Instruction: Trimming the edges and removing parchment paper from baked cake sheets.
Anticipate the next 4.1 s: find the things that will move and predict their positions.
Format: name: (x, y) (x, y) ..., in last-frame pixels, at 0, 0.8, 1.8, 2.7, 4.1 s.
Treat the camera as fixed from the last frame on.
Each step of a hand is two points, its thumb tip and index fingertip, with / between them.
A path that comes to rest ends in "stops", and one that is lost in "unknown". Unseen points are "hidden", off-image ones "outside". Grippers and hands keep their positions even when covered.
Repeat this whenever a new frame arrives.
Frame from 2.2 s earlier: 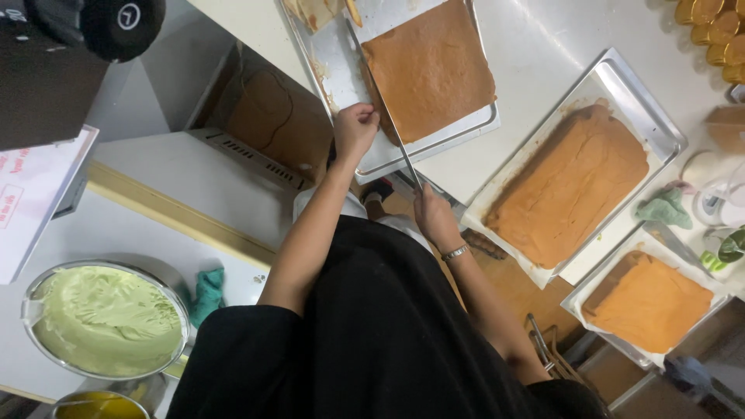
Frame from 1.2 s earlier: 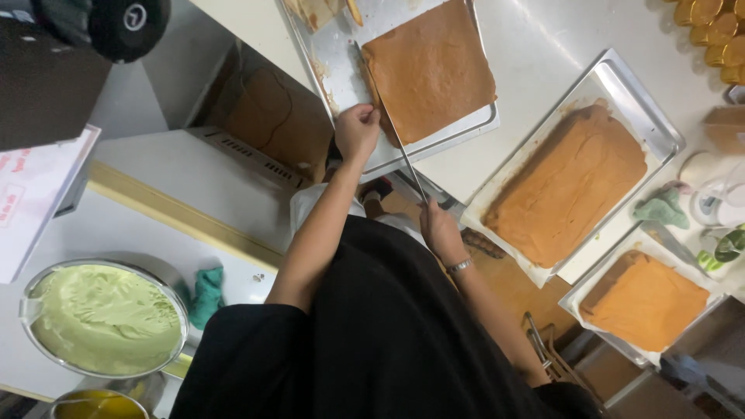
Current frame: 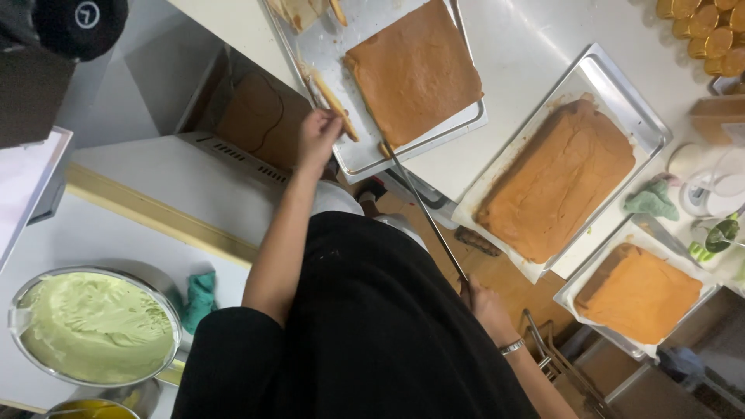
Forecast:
long serrated knife with red handle: (432, 221) (492, 214) (490, 216) (466, 221) (460, 184)
square trimmed cake sheet: (414, 72) (414, 72) (414, 72) (428, 105) (405, 95)
thin cake edge strip: (334, 105) outside stops
small cake scrap: (385, 149) (385, 149) (396, 167) hidden hidden
left hand: (340, 118)/(340, 114) (373, 74)/(370, 71) (386, 174)/(392, 167) (409, 82)/(387, 77) (367, 95)/(375, 88)
right hand: (463, 288)/(464, 283) (477, 280)/(472, 275) (473, 279)/(468, 274) (455, 288)/(447, 284) (456, 240)/(449, 239)

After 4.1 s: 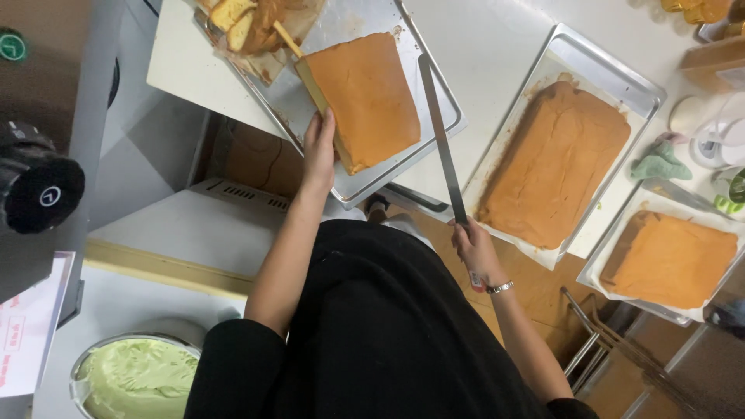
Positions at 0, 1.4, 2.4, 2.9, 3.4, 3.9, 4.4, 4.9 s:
long serrated knife with red handle: (447, 169) (438, 173) (438, 172) (452, 162) (487, 177) (578, 242) (599, 253) (608, 247)
square trimmed cake sheet: (363, 101) (396, 87) (396, 86) (354, 97) (358, 46) (340, 9) stops
left hand: (327, 112)/(335, 101) (411, 115)/(387, 85) (412, 116)/(387, 83) (346, 120)/(335, 104) (354, 76)/(340, 56) (454, 152)/(455, 156) (554, 202)/(583, 167) (552, 131)/(554, 103)
right hand: (457, 225)/(450, 226) (449, 228)/(442, 229) (449, 228)/(441, 229) (451, 224)/(444, 222) (462, 243)/(455, 238) (511, 275)/(507, 270) (529, 282)/(526, 278) (540, 280)/(538, 275)

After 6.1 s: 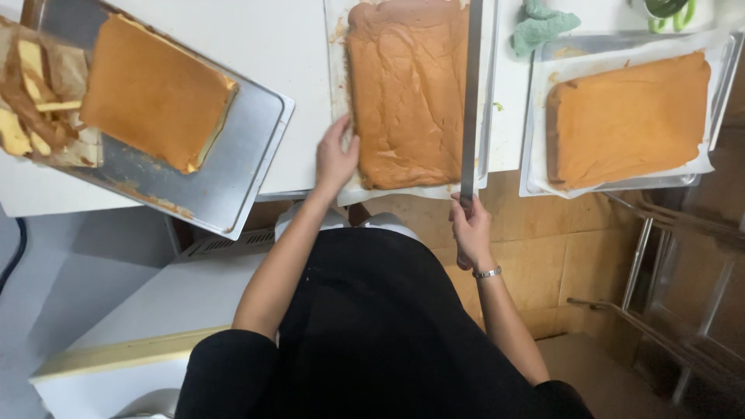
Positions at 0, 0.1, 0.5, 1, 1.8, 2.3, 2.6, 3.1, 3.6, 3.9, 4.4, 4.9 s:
long serrated knife with red handle: (470, 128) (467, 129) (442, 124) (288, 166) (31, 192) (35, 177) stops
large rectangular cake sheet: (410, 93) (410, 93) (410, 93) (410, 93) (410, 93) (410, 93) (410, 93) (410, 93) (410, 93) (410, 93) (359, 79) (352, 94)
large browned parchment sheet: (406, 99) (406, 99) (406, 99) (406, 99) (406, 99) (406, 99) (406, 99) (406, 99) (406, 99) (406, 99) (345, 90) (358, 94)
left hand: (355, 137)/(345, 114) (357, 144)/(347, 125) (351, 136)/(349, 122) (261, 200)/(248, 178) (56, 188)/(47, 185) (50, 185)/(33, 180) (22, 192)/(14, 189) (102, 171)/(116, 171) (240, 122)/(235, 116) (258, 106)/(257, 109) (290, 102)/(293, 111) (359, 101)/(355, 101)
right hand: (454, 203)/(453, 197) (452, 202)/(450, 194) (435, 199)/(433, 193) (340, 214)/(332, 204) (138, 248)/(124, 226) (108, 191)/(77, 156) (76, 174)/(51, 138) (166, 164)/(146, 140) (346, 123)/(348, 114) (325, 107)/(333, 84) (362, 76)/(329, 71) (365, 104)/(356, 94)

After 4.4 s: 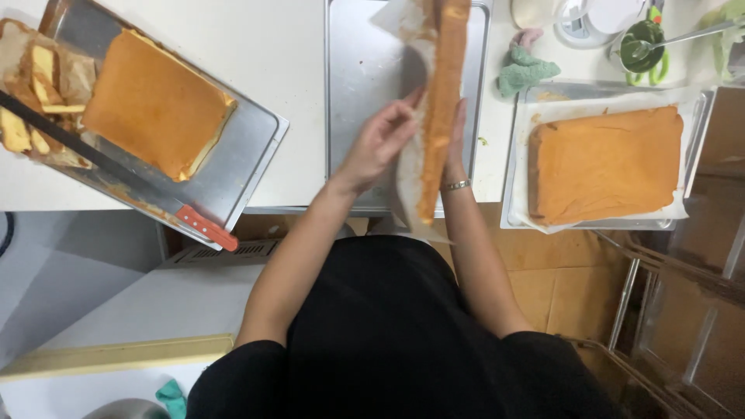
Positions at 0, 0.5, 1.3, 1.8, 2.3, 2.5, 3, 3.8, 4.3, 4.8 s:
large rectangular cake sheet: (446, 102) (430, 115) (422, 108) (422, 106) (407, 95) (396, 89) (389, 89) stops
large browned parchment sheet: (421, 111) (427, 116) (421, 114) (423, 117) (409, 110) (402, 105) (405, 113) (367, 93) (377, 116) (359, 143)
left hand: (416, 124)/(415, 133) (461, 127)/(455, 126) (449, 213)/(441, 199) (417, 175)/(413, 171) (416, 175)/(413, 176) (425, 179)/(423, 176) (411, 170)/(410, 127) (405, 152)/(403, 131) (352, 120)/(358, 133) (333, 180)/(335, 195)
right hand: (462, 102)/(423, 92) (455, 129)/(444, 117) (449, 133)/(433, 129) (463, 111)/(438, 110) (470, 100)/(445, 86) (454, 84)/(430, 86) (456, 81)/(455, 78) (368, 128)/(362, 110) (402, 118)/(395, 106) (410, 85)/(415, 51)

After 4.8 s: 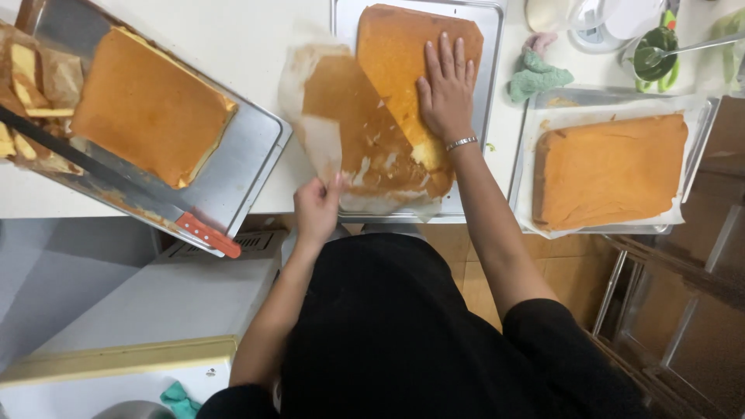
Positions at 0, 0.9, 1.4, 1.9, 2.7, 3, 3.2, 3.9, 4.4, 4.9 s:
large browned parchment sheet: (359, 130) (326, 223) (324, 252) (375, 65) outside outside outside (199, 285) (227, 391) (188, 389)
left hand: (339, 176)/(339, 191) (345, 287)/(344, 274) (356, 320)/(356, 293) (235, 30)/(297, 4) outside outside outside (236, 359)/(252, 334) outside (222, 366)/(201, 368)
right hand: (421, 78)/(429, 42) (418, 76)/(425, 46) (335, 158)/(308, 166) (483, 72)/(448, 40) outside outside outside (239, 203)/(154, 145) (224, 329)/(214, 326) (227, 330)/(227, 321)

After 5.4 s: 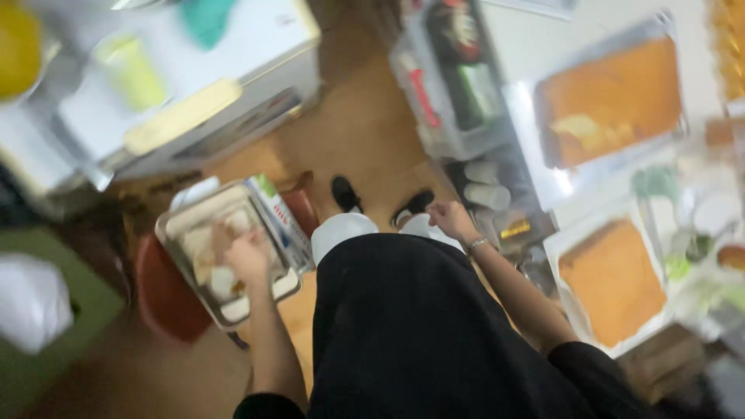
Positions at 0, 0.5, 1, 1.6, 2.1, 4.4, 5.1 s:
smaller orange cake sheet: (611, 282) (611, 282) (611, 282) (633, 295) (725, 328) (665, 276) (665, 276)
white parchment sheet: (611, 279) (611, 279) (611, 279) (639, 293) outside (620, 140) (312, 273)
left hand: (257, 234)/(254, 234) (389, 190)/(390, 182) (611, 242)/(609, 227) (640, 226)/(648, 213) (744, 260)/(737, 254) (528, 139)/(515, 147) (331, 303)/(315, 281)
right hand: (433, 211)/(428, 209) (580, 259)/(574, 257) (691, 337)/(693, 335) (737, 319)/(727, 324) outside unknown

